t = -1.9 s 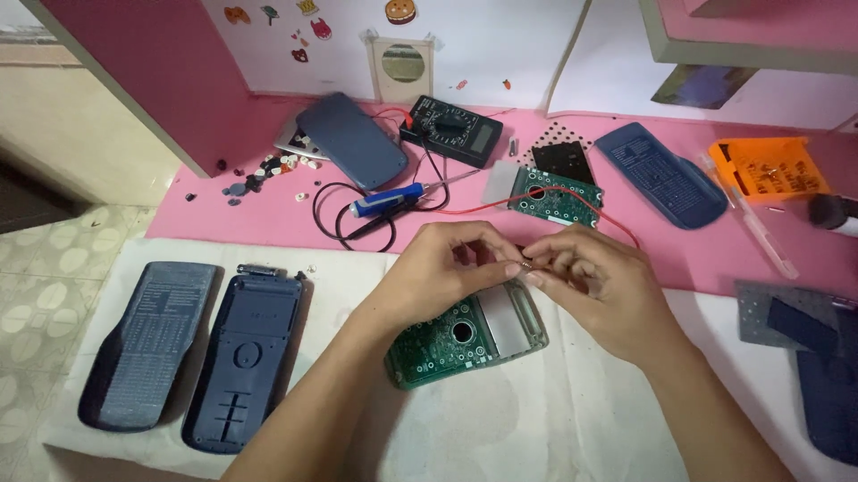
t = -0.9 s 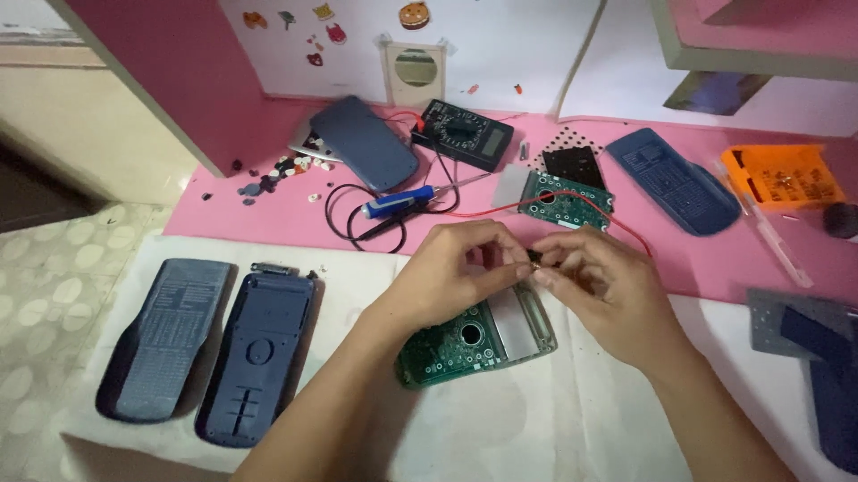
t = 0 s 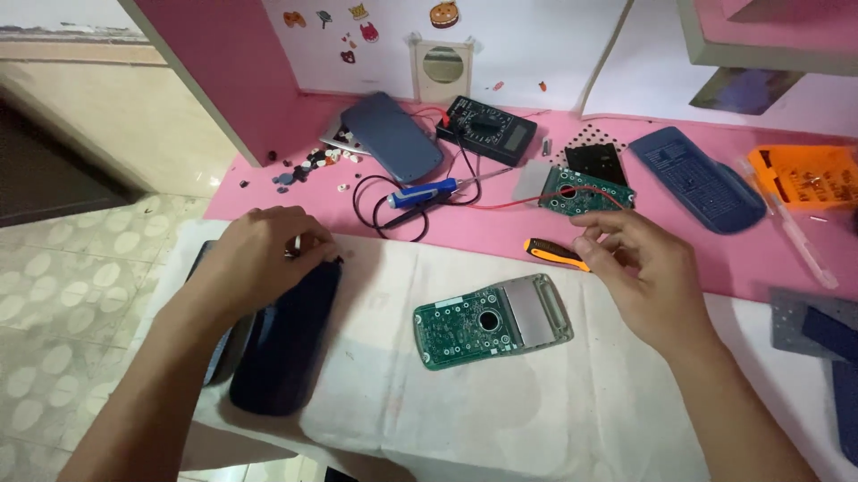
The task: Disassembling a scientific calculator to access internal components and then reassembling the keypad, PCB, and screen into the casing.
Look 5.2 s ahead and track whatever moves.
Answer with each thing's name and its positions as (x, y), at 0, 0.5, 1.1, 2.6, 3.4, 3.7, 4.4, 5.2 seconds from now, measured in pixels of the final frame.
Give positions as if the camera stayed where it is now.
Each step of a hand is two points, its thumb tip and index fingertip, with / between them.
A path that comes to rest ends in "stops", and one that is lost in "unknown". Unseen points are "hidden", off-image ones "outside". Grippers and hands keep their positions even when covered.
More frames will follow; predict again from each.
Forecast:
green circuit board with attached screen: (485, 323) (485, 323) (485, 323) (486, 325) (485, 326) (485, 327) (486, 341) (404, 347)
gray calculator front casing with keys: (495, 321) (495, 321) (495, 321) (494, 324) (492, 325) (497, 326) (519, 325) (489, 339)
left hand: (332, 250)/(328, 247) (319, 230)/(324, 228) (533, 282)/(542, 266) (524, 222)/(525, 226) (525, 222)/(526, 225) (514, 206)/(516, 209) (458, 345)/(456, 322) (385, 383)/(365, 337)
right hand: (580, 244)/(575, 227) (580, 242)/(574, 230) (573, 251)/(566, 248) (506, 353)/(499, 290) (502, 354)/(492, 296) (507, 360)/(499, 296) (526, 325)/(509, 312) (439, 296)/(422, 275)

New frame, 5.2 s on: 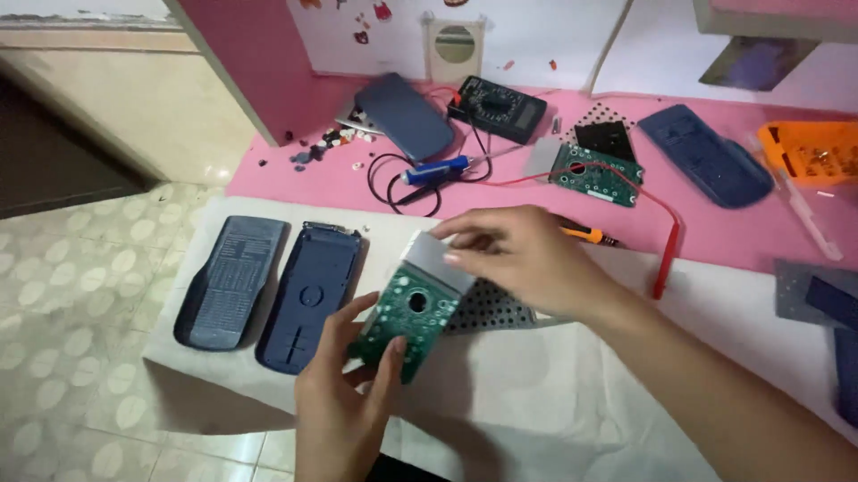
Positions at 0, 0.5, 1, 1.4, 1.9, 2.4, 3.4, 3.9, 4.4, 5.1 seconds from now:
green circuit board with attached screen: (414, 308) (383, 322) (380, 308) (385, 306) (387, 305) (387, 313) stops
gray calculator front casing with keys: (503, 305) (503, 305) (494, 297) (509, 308) (528, 330) stops
gray rubber keypad membrane: (488, 308) (488, 308) (470, 301) (482, 310) (503, 339) stops
left hand: (397, 338)/(377, 299) (415, 397)/(406, 340) (399, 387)/(400, 328) (400, 386)/(404, 326) (404, 390)/(405, 328) (342, 328)/(329, 279) (316, 249)/(316, 234) (308, 258)/(325, 232) (304, 253)/(317, 228) (320, 251)/(320, 235)
right hand: (447, 257)/(431, 238) (381, 273)/(366, 263) (506, 351)/(493, 264) (530, 348)/(513, 272) (571, 363)/(531, 284) (594, 328)/(591, 261) (605, 321)/(599, 265) stops

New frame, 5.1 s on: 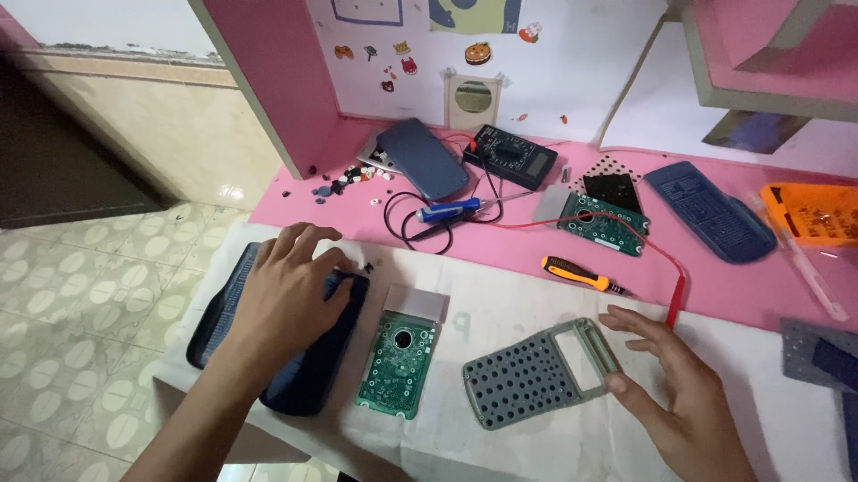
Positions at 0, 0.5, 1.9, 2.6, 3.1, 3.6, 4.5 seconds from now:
gray calculator front casing with keys: (540, 374) (541, 374) (541, 373) (538, 372) (545, 359) (550, 357) (561, 348)
gray rubber keypad membrane: (517, 382) (518, 382) (517, 383) (524, 378) (531, 369) (532, 368) (504, 377)
left hand: (343, 284)/(344, 269) (348, 280)/(348, 271) (350, 344)/(342, 313) (513, 427)/(506, 383) (541, 398)/(527, 352) (547, 396)/(538, 336) (514, 371)/(524, 372)
right hand: (615, 375)/(613, 313) (614, 375)/(614, 314) (588, 392)/(584, 342) (556, 402)/(566, 373) (561, 409)/(560, 368) (564, 419)/(559, 366) (579, 463)/(571, 382)

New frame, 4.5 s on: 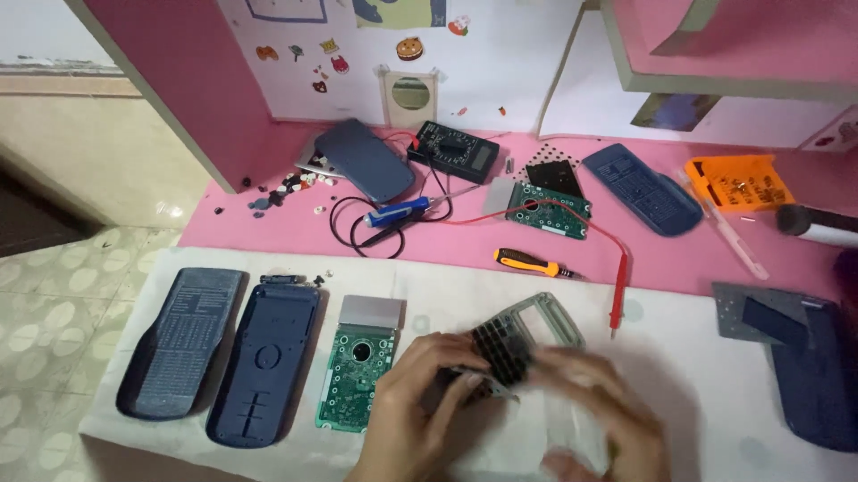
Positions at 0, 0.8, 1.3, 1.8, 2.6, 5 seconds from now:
gray calculator front casing with keys: (516, 341) (509, 349) (535, 378) (539, 378) (537, 378) (521, 448)
gray rubber keypad membrane: (463, 379) (374, 380) (430, 375) (426, 378) (435, 388) (439, 357)
round blue navigation button: hidden (504, 328) (541, 359) (545, 359) (543, 359) hidden
left hand: (472, 372)/(483, 370) (355, 364)/(366, 349) (433, 355)/(445, 326) (424, 354)/(431, 327) (406, 432)/(422, 422) outside
right hand: (543, 454)/(529, 373) (568, 342)/(570, 315) (581, 339)/(570, 309) (582, 339)/(578, 315) (581, 340)/(579, 316) unknown

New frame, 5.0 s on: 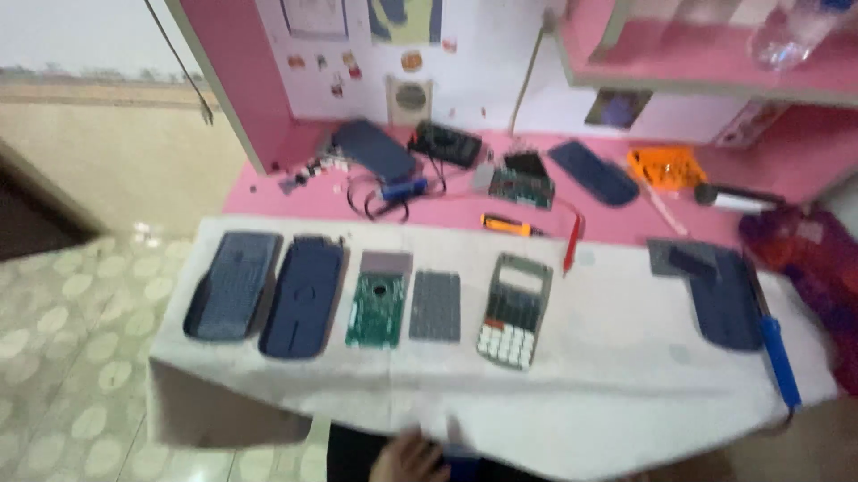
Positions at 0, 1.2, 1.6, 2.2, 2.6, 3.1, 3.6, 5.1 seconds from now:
gray calculator front casing with keys: (513, 311) (513, 311) (513, 311) (513, 311) (513, 311) (522, 258) (521, 252) (519, 260)

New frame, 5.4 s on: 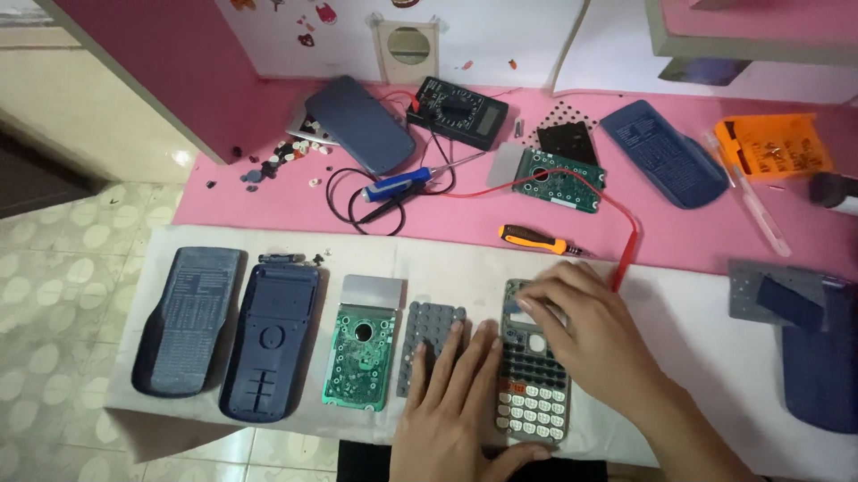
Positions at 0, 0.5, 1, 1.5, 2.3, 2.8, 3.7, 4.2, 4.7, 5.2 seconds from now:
round blue navigation button: (513, 305) (440, 278) (445, 270) (445, 270) (445, 270) (445, 270) (445, 270) (445, 270) hidden hidden
small calculator key: hidden hidden hidden hidden hidden (512, 327) (518, 329) (457, 290) (420, 276) (419, 273)
right hand: (524, 303)/(518, 301) (441, 267)/(442, 268) (538, 319)/(529, 305) (509, 341)/(514, 334) (504, 329)/(521, 330) (512, 331)/(522, 335) (524, 330)/(521, 325) (459, 291)/(462, 289) (420, 278)/(425, 280) (419, 271)/(427, 266)

